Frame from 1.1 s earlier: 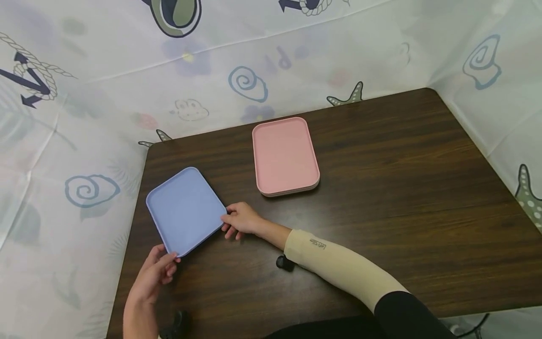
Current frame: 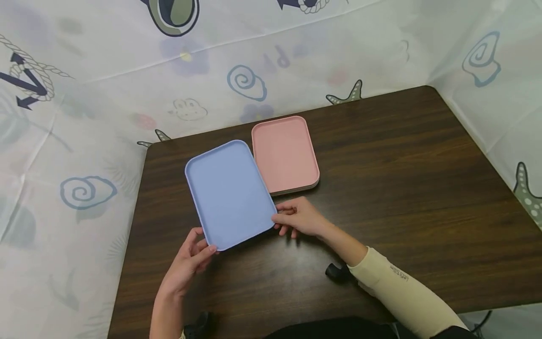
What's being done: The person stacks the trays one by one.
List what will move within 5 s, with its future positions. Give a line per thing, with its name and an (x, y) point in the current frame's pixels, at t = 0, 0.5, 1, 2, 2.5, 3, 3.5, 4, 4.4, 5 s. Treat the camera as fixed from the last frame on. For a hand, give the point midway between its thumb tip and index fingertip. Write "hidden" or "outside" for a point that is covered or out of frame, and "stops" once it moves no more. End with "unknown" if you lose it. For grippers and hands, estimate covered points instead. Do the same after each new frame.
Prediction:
blue plastic tray: (230, 195) (274, 197) (289, 194) (290, 180) (287, 171) (286, 164) (286, 158) (286, 154) stops
left hand: (207, 241) (242, 237) (254, 230) (255, 213) (254, 203) (252, 193) (251, 186) (251, 182) stops
right hand: (266, 214) (306, 224) (318, 224) (318, 208) (314, 195) (313, 186) (312, 178) (310, 173) stops

